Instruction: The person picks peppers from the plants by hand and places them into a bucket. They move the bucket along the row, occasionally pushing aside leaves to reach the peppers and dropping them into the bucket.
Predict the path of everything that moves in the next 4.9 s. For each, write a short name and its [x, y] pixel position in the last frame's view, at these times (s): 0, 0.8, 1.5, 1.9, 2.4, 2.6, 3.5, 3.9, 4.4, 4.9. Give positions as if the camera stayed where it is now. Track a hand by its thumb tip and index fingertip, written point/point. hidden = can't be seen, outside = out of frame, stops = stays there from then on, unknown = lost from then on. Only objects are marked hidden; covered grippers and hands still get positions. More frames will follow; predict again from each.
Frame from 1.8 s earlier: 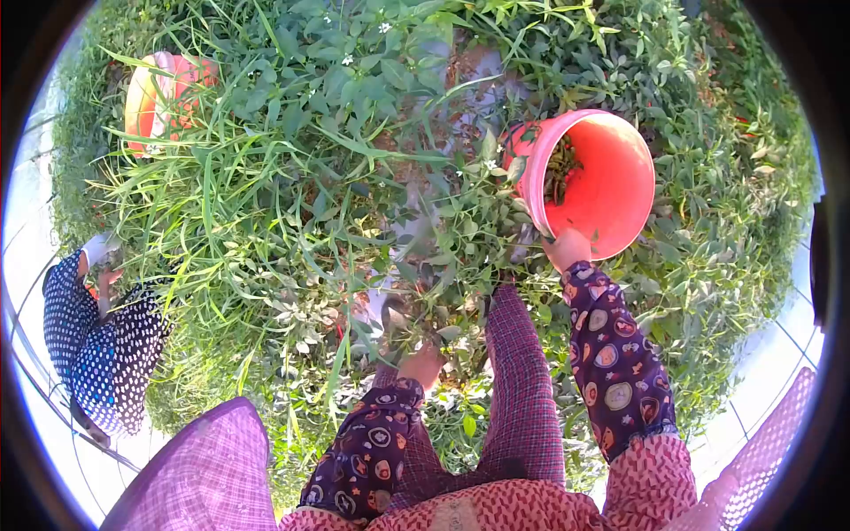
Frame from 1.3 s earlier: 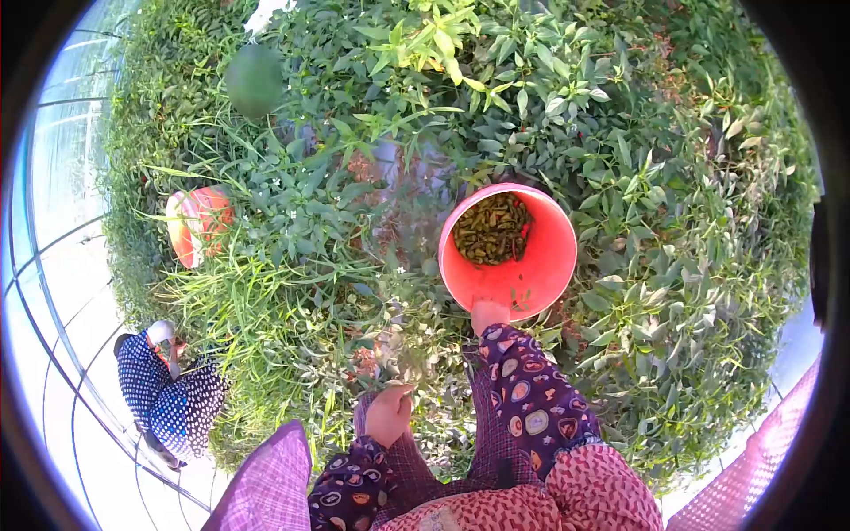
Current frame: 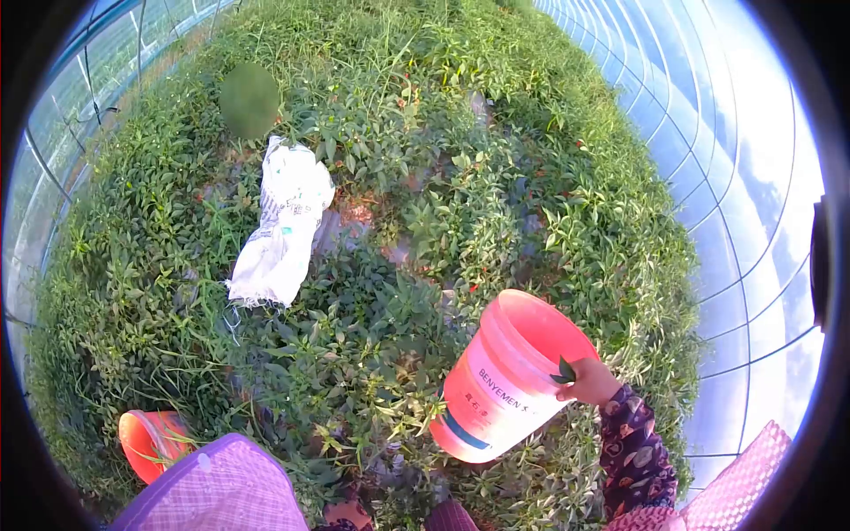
orange-pink plastic bucket: [511, 376] [423, 271] [399, 266] stops
left hand: [377, 518]/[356, 508] [405, 506]/[390, 501] [464, 373]/[464, 365] [424, 392]/[429, 386] [420, 383]/[430, 377] [427, 379]/[433, 372] [423, 375]/[422, 374] [416, 385]/[419, 377] [422, 391]/[432, 384] [444, 406]/[441, 408]
right hand: [555, 398]/[556, 380] [437, 306]/[436, 290] [421, 414]/[421, 396] [432, 407]/[429, 399] [439, 382]/[441, 380] [431, 379]/[439, 377] [430, 386]/[430, 388] [500, 390]/[498, 390] [456, 405]/[459, 399] [445, 416]/[443, 411]

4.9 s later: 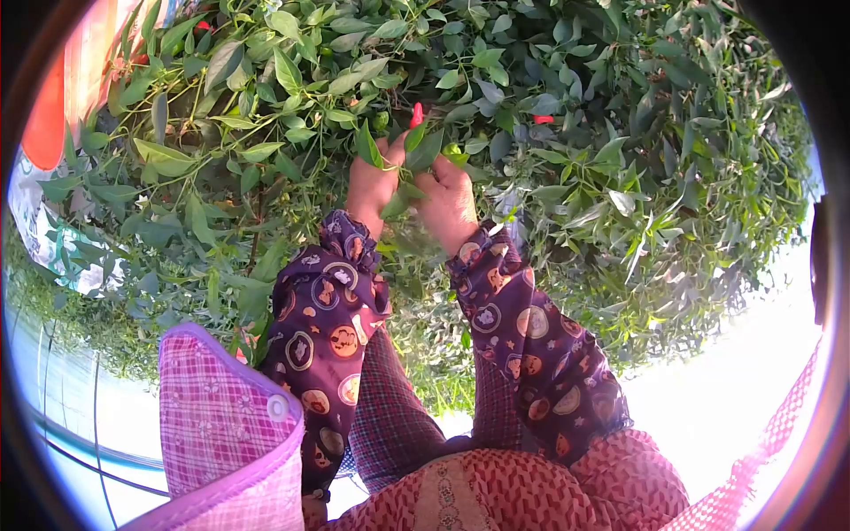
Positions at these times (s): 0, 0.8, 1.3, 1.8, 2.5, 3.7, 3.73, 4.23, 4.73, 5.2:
handful of red and green peppers: [417, 115] [417, 115] [417, 115] [417, 115] [466, 168] [426, 136] [432, 148] [440, 196] [459, 159] [424, 156]
left hand: [405, 144]/[406, 144] [413, 155]/[414, 153] [427, 166]/[425, 166] [411, 179]/[400, 185] [432, 191]/[428, 177] [421, 175]/[419, 172] [418, 174]/[416, 169] [391, 153]/[407, 160] [392, 168]/[401, 152] [359, 144]/[386, 155]
right hand: [417, 175]/[412, 154] [427, 186]/[442, 153] [429, 188]/[441, 185] [415, 193]/[423, 192] [441, 183]/[438, 168] [412, 142]/[421, 124] [414, 151]/[426, 136] [408, 215]/[427, 216] [447, 131]/[436, 133] [398, 166]/[397, 140]

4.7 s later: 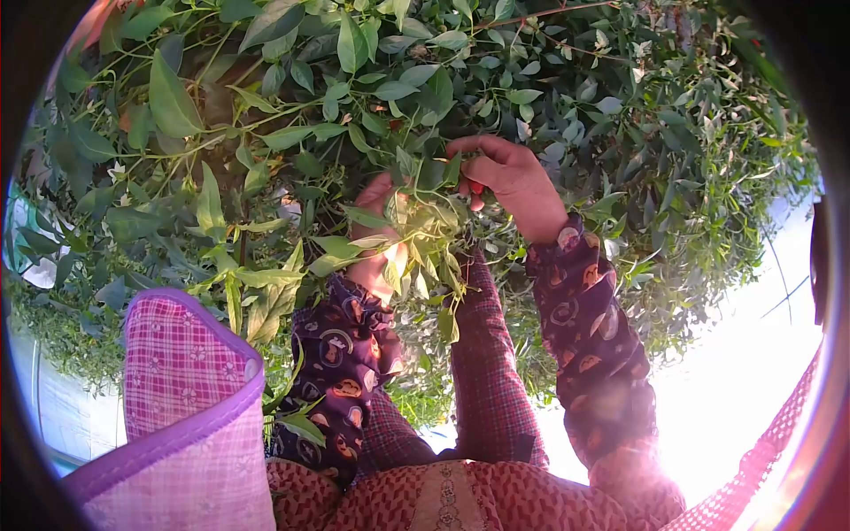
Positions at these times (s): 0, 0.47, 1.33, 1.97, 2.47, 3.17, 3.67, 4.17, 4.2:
handful of red and green peppers: [471, 189] [446, 181] hidden hidden hidden hidden hidden hidden hidden
left hand: [399, 185]/[409, 168] [368, 152]/[394, 169] [415, 190]/[409, 167] [411, 188]/[408, 172] [402, 177]/[418, 170] [424, 201]/[409, 180] [464, 239]/[433, 241] [480, 238]/[471, 216] [474, 235]/[467, 216]
right hand: [474, 160]/[456, 157] [423, 189]/[427, 160] unknown

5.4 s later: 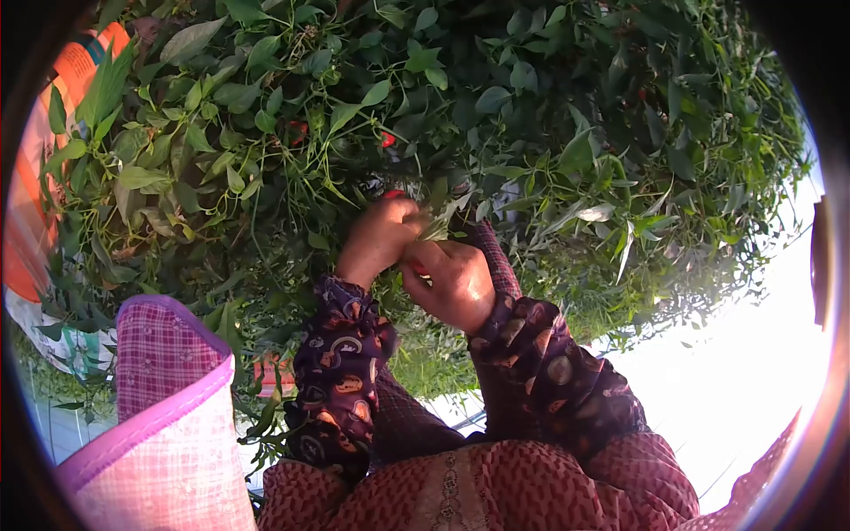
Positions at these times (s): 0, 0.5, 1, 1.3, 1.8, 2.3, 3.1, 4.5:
handful of mostly green peppers: [420, 269] hidden hidden hidden hidden hidden [580, 203] [508, 184]
left hand: [424, 224]/[418, 222] [449, 224]/[443, 222] [436, 254]/[419, 236] [437, 201]/[416, 223] [464, 231]/[456, 211] [445, 257]/[445, 253] [433, 259]/[441, 257] [464, 267]/[452, 250]
right hand: [411, 271]/[413, 260] [402, 287]/[397, 276] [463, 128]/[469, 122] [458, 257]/[450, 222] [404, 285]/[399, 261] [490, 187]/[485, 182] [569, 176]/[566, 192] [482, 168]/[487, 169]

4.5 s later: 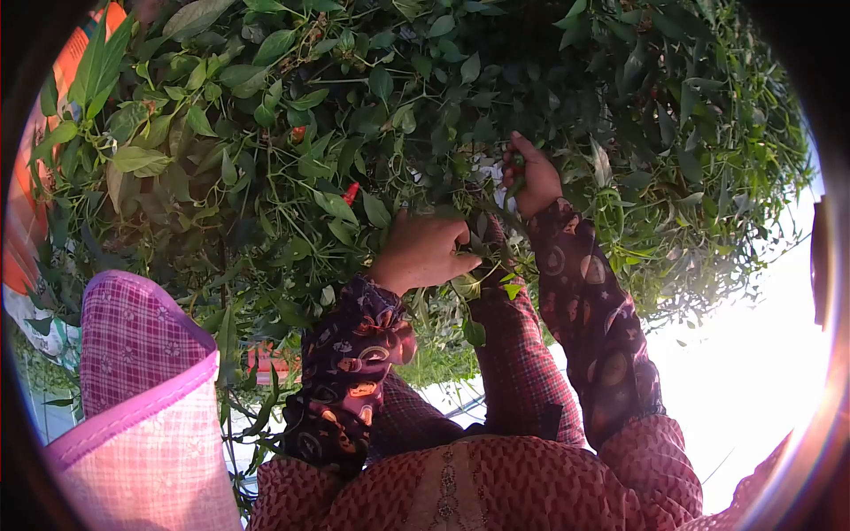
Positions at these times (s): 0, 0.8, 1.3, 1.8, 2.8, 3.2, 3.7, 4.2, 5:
handful of mostly green peppers: [515, 175] [480, 181] [449, 222] [524, 142] [456, 221] [198, 221] hidden hidden hidden
left hand: [469, 262]/[456, 243] [460, 230]/[448, 220] [445, 232]/[443, 220] [451, 229]/[433, 231] [447, 210]/[447, 179] [419, 173]/[414, 153] [436, 218]/[441, 198] [431, 220]/[437, 202] [425, 164]/[424, 171]
right hand: [489, 157]/[493, 159] [473, 196]/[483, 174] [453, 240]/[445, 206] [525, 105]/[518, 114] [452, 226]/[451, 188] [165, 247]/[181, 182] unknown

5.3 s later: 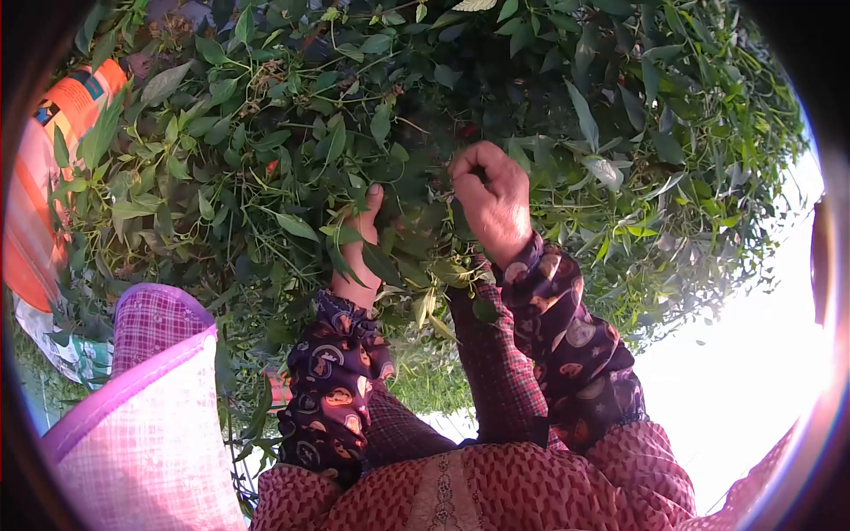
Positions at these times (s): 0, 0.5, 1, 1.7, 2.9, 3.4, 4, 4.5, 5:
small handful of green peppers: hidden hidden hidden hidden [414, 162] [459, 227] [431, 298] hidden hidden
left hand: [376, 187]/[388, 193] [380, 209]/[383, 206] [402, 191]/[397, 196] [382, 198]/[382, 191] [402, 202]/[390, 186] [429, 228]/[428, 170] [422, 198]/[419, 195] [309, 179]/[292, 166] [251, 175]/[217, 183]
right hand: [467, 184]/[463, 179] [504, 177]/[498, 172] [433, 166]/[436, 164] [398, 239]/[399, 225] [393, 193]/[406, 142] [439, 224]/[447, 196] [399, 253]/[400, 246] [229, 81]/[206, 57] [283, 183]/[251, 165]

